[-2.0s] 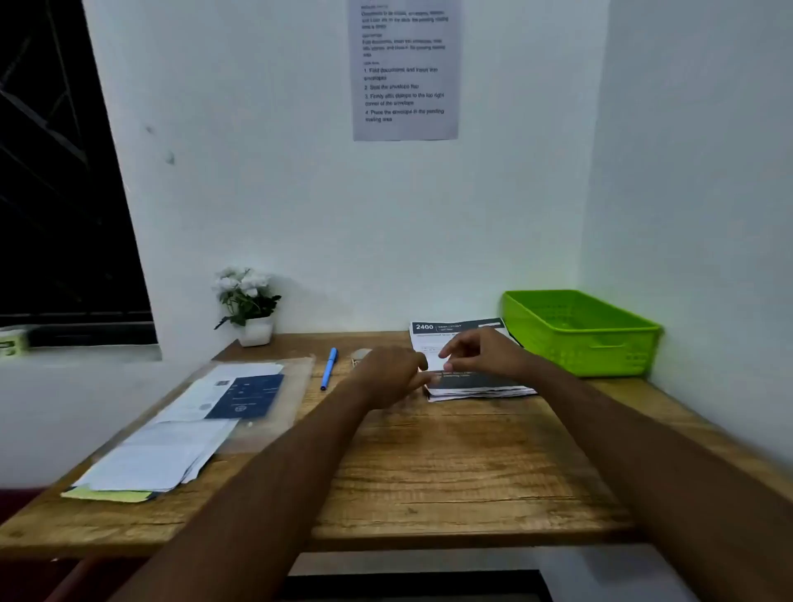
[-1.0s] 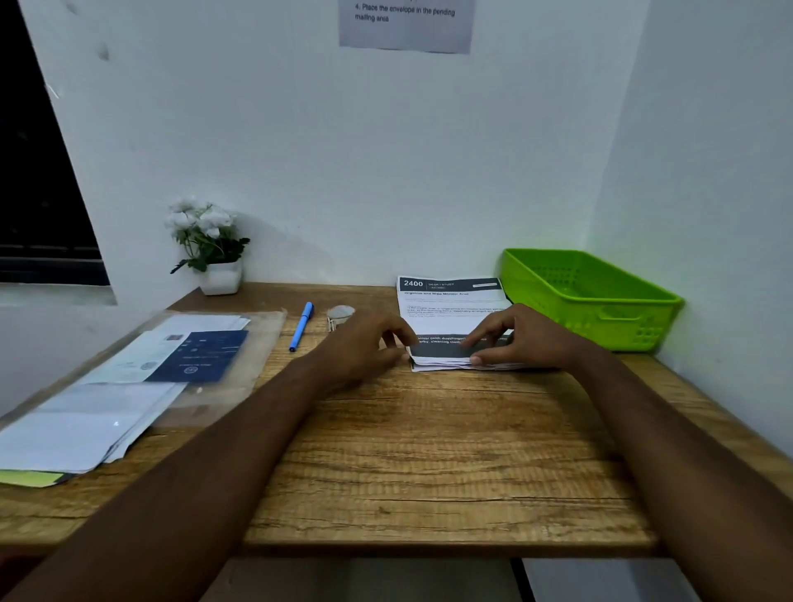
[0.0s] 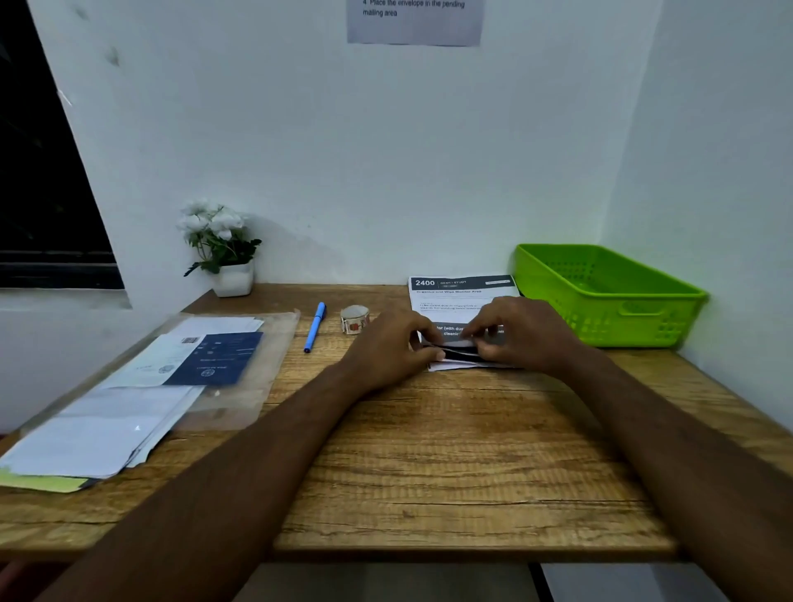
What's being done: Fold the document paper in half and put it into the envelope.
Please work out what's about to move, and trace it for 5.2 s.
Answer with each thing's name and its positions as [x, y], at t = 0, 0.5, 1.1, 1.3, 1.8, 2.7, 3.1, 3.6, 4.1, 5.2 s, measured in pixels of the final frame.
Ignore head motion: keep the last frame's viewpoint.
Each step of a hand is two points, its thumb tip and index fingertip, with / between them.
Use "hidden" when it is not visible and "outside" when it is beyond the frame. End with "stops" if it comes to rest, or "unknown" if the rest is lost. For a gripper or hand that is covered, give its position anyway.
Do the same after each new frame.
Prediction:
printed document sheet headed 2400: [467, 313] [467, 311] [462, 306] [467, 316] [435, 385] [428, 408] [431, 401] [430, 397] [426, 422] [438, 428]
left hand: [443, 352]/[441, 343] [445, 339]/[438, 331] [435, 336]/[424, 309] [418, 325]/[422, 322] [308, 418]/[354, 410] [353, 370]/[359, 372] [377, 349]/[345, 345] [369, 358]/[346, 333] [366, 326]/[349, 350] [383, 376]/[381, 352]
right hand: [480, 343]/[462, 335] [481, 342]/[467, 338] [479, 306]/[476, 300] [491, 326]/[476, 309] [544, 448]/[541, 437] [495, 382]/[488, 370] [457, 345]/[468, 308] [471, 355]/[474, 291] [467, 357]/[459, 355] [466, 390]/[446, 336]

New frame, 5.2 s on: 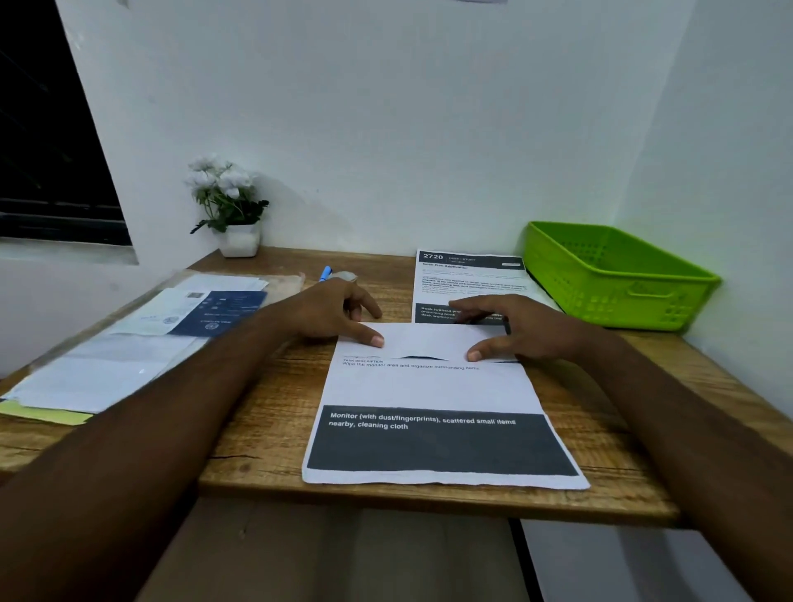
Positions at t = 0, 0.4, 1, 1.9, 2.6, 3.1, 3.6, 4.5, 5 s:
printed document sheet headed 2400: [436, 395] [437, 391] [432, 371] [432, 380] [451, 404] [451, 404] [445, 384] [435, 370] [437, 386]
left hand: [385, 340]/[384, 317] [384, 341]/[379, 316] [389, 326]/[382, 301] [398, 338]/[389, 337] [389, 362]/[396, 341] [391, 373]/[391, 352] [397, 354]/[398, 321] [412, 330]/[408, 344] [401, 381]/[416, 353]
right hand: [467, 359]/[450, 306] [463, 356]/[447, 295] [463, 343]/[475, 316] [478, 353]/[479, 339] [465, 371]/[477, 355] [464, 371]/[473, 356] [470, 373]/[480, 343] [477, 373]/[477, 352] [456, 374]/[444, 363]

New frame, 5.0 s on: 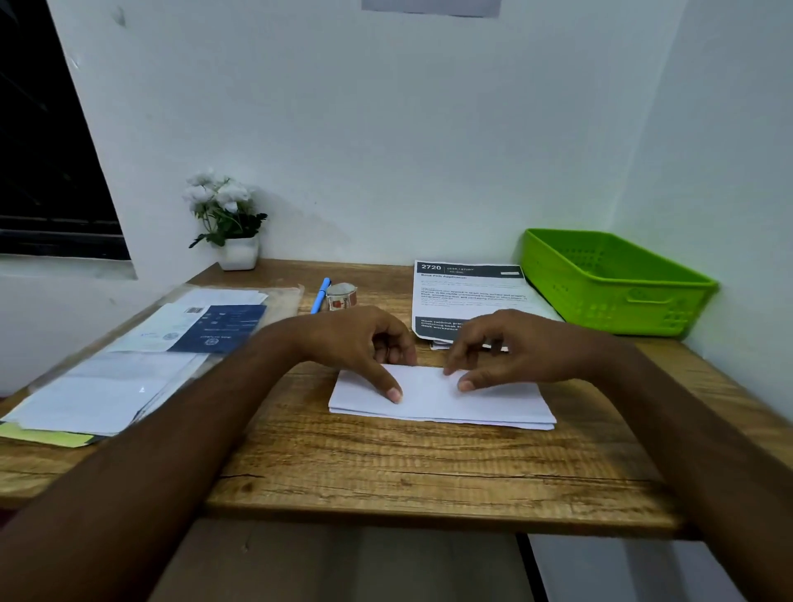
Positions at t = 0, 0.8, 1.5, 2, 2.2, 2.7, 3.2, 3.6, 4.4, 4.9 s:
printed document sheet headed 2400: [439, 397] [419, 398] [436, 407] [435, 408] stops
left hand: [403, 394]/[417, 364] [404, 392]/[414, 355] [400, 396]/[406, 359] [399, 395]/[406, 360] [400, 395]/[404, 361] [376, 386]/[393, 368] [385, 342]/[387, 339] [364, 336]/[362, 335] [148, 418]/[132, 401] [127, 427]/[122, 423]
right hand: [458, 386]/[445, 374] [455, 421]/[418, 397] [528, 416]/[474, 403] [528, 415]/[473, 403] [527, 415]/[475, 403] [524, 408]/[504, 397] [439, 334]/[435, 336] [414, 353]/[406, 352] [341, 356]/[331, 361] [250, 399]/[235, 402]

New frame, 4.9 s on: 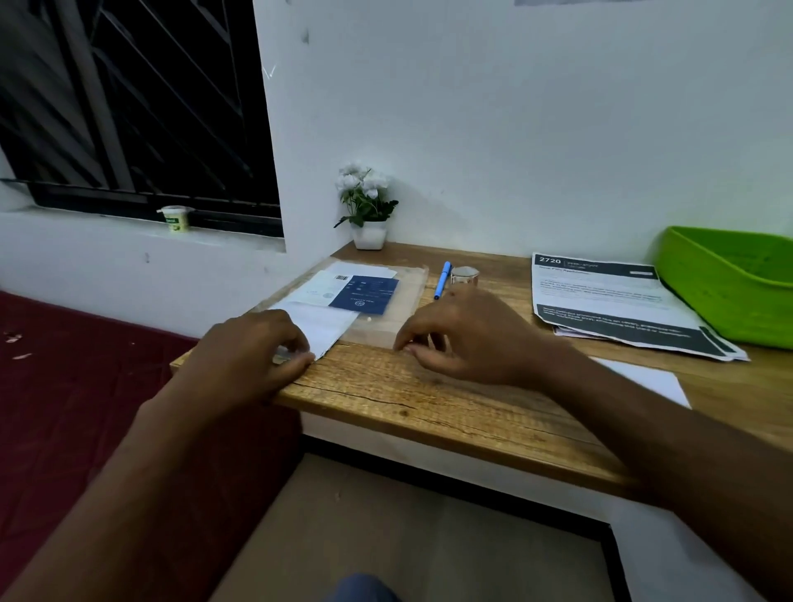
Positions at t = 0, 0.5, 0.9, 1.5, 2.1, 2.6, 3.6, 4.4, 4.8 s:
printed document sheet headed 2400: [632, 377] [632, 377] [632, 377] [632, 377] [632, 377] [632, 377] [632, 377] [632, 377] [598, 344]
long white envelope with yellow flap strip: [310, 325] [305, 325] [311, 323] [315, 308] [391, 240] [463, 244] [498, 265] [463, 246] [457, 248]
left hand: [315, 353]/[309, 351] [310, 360]/[311, 358] [322, 338]/[316, 343] [287, 307]/[290, 301] [391, 168]/[384, 176] [543, 187]/[532, 195] [541, 305]/[554, 219] [506, 296]/[527, 218] [495, 296]/[519, 214]
right hand: [406, 346]/[392, 347] [378, 357]/[366, 355] [329, 346]/[332, 330] [340, 310]/[346, 309] [445, 241]/[445, 248] [581, 234]/[558, 238] [593, 263]/[585, 255] [588, 296]/[596, 279] [594, 394]/[562, 344]

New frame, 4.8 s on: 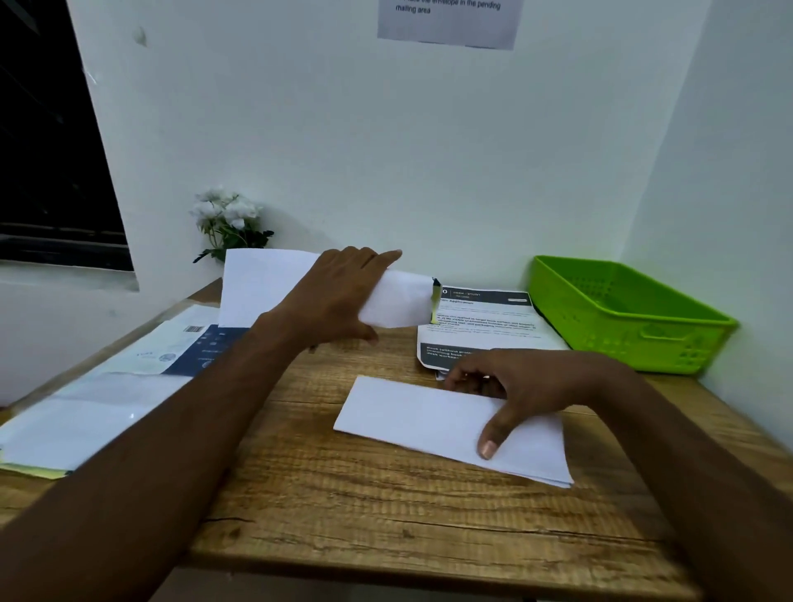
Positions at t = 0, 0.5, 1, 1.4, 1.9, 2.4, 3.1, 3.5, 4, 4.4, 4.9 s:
printed document sheet headed 2400: [454, 428] [477, 317] [496, 312] [499, 324] [507, 328] [494, 337] [467, 284] [465, 287] [471, 294] [463, 291] hidden
long white envelope with yellow flap strip: [326, 290] [306, 298] [308, 296] [306, 291] [321, 286] [352, 301] [325, 287] [324, 288] [341, 295] [347, 301] [350, 305]
left hand: [374, 341]/[393, 251] [365, 329]/[374, 250] [361, 328]/[368, 246] [362, 325]/[376, 248] [373, 325]/[389, 243] [397, 350]/[426, 269] [381, 322]/[388, 239] [380, 322]/[386, 238] [395, 331]/[402, 248] [402, 334]/[405, 251] [410, 339]/[409, 250]
right hand: [474, 452]/[442, 393] [497, 321]/[493, 296] [512, 313]/[506, 281] [507, 320]/[499, 290] [511, 319]/[498, 293] [496, 327]/[492, 284] [525, 291]/[527, 283] [534, 290]/[533, 295] [503, 294]/[505, 294] [489, 299]/[487, 287] [477, 306]/[472, 280]

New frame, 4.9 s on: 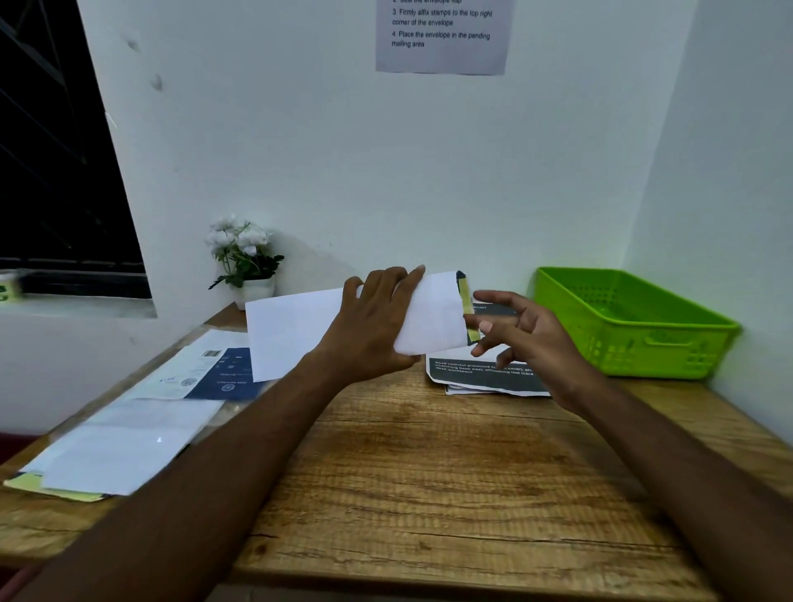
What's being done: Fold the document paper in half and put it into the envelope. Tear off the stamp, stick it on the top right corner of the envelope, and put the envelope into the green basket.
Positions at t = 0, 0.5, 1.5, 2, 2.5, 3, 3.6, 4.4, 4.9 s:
long white envelope with yellow flap strip: [359, 325] [358, 323] [429, 386] [416, 449] [449, 422] [444, 356] [474, 365] [462, 450] [470, 451]
left hand: [419, 356]/[414, 270] [425, 352]/[411, 264] [418, 317]/[429, 303] [432, 309]/[442, 309] [400, 307]/[401, 299] [353, 303]/[361, 287] [374, 346]/[366, 346] [345, 435]/[368, 418] [374, 354]/[383, 346]
right hand: [481, 321]/[475, 296] [478, 320]/[485, 298] [515, 302]/[510, 291] [473, 324]/[460, 325] [470, 320]/[452, 333] [496, 380]/[469, 350] [529, 366]/[533, 343] [550, 511]/[520, 460] [446, 401]/[459, 393]

